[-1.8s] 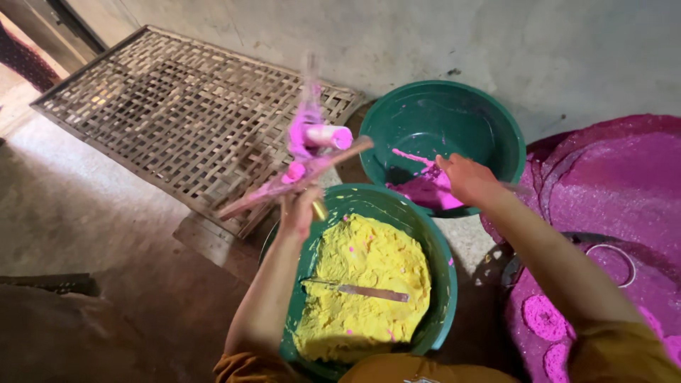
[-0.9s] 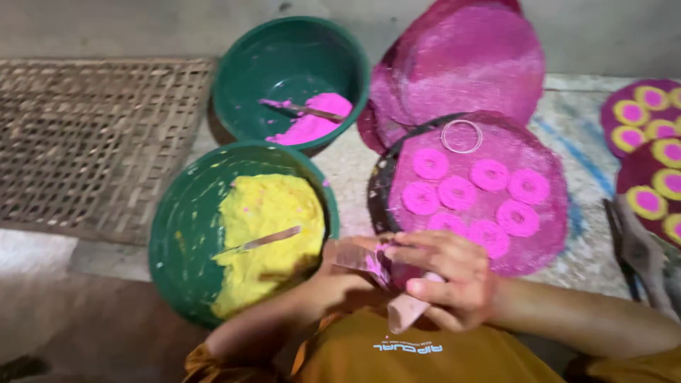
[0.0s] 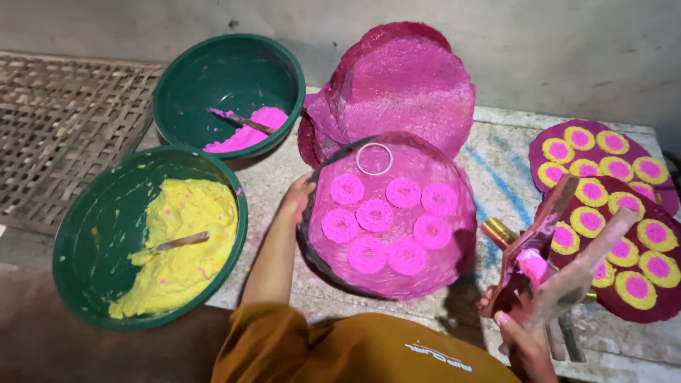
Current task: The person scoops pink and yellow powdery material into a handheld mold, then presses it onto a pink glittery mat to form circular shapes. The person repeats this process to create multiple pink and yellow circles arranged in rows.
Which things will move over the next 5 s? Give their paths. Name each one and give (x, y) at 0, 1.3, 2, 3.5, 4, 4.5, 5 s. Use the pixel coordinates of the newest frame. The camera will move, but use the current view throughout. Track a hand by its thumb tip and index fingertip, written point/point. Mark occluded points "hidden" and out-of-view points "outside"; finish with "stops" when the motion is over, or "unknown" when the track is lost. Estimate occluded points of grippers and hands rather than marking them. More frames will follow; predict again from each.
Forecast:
wooden dough press with pink dough: (541, 268) (460, 238) (385, 191) (377, 178) (443, 194) (507, 154) (493, 168)
thin white ring: (373, 159) (354, 218) (346, 205) (346, 205) (350, 217) (289, 258) (278, 264)
left hand: (318, 180)/(321, 169) (359, 222)/(332, 172) (312, 155)/(320, 147) (317, 146)/(335, 139) (355, 246)/(345, 192) (298, 275)/(276, 228) (290, 272)/(270, 237)
right hand: (502, 317)/(498, 288) (452, 287)/(452, 270) (422, 202)/(416, 239) (402, 198)/(408, 196) (460, 232)/(440, 223) (498, 179)/(525, 182) (515, 254)/(577, 237)

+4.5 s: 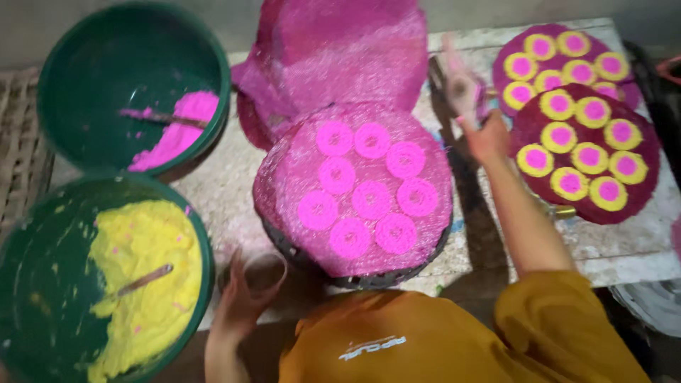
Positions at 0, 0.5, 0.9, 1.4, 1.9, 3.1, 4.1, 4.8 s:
wooden dough press with pink dough: (461, 90) (449, 109) (449, 109) (449, 109) (449, 109) (449, 109) (449, 109) hidden
wooden dough press with yellow dough: (537, 213) (537, 213) (530, 214) (342, 194) (326, 188) (367, 200) outside outside
left hand: (278, 287)/(237, 247) (269, 281)/(234, 255) (315, 217)/(308, 188) (262, 144)/(278, 154) (258, 149)/(268, 162) (306, 162)/(324, 166) outside/(243, 365) outside
right hand: (456, 120)/(483, 117) (488, 199)/(544, 170) (517, 253)/(544, 238) (376, 188)/(387, 214) (357, 189)/(364, 193) (404, 205)/(407, 207) outside/(246, 362) outside/(38, 372)

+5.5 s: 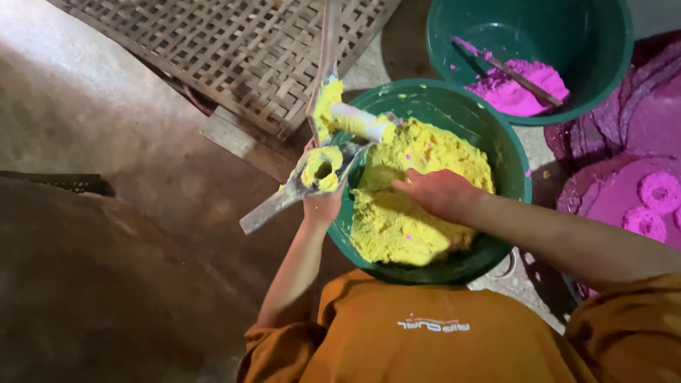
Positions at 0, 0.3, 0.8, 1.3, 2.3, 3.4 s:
wooden dough press with yellow dough: (328, 149) (327, 158) (327, 151) (386, 180) (361, 158) (383, 119)
wooden spatula with yellow dough: (396, 187) (398, 195) (402, 207) (461, 178) (432, 157) (450, 149)
left hand: (350, 168)/(325, 137) (349, 170)/(334, 147) (350, 167)/(326, 138) (394, 196)/(386, 155) (372, 164)/(361, 129) (400, 134)/(386, 102)
right hand: (421, 196)/(402, 187) (415, 167)/(412, 156) (425, 218)/(397, 211) (493, 192)/(468, 178) (522, 182)/(494, 163) (459, 163)/(452, 133)

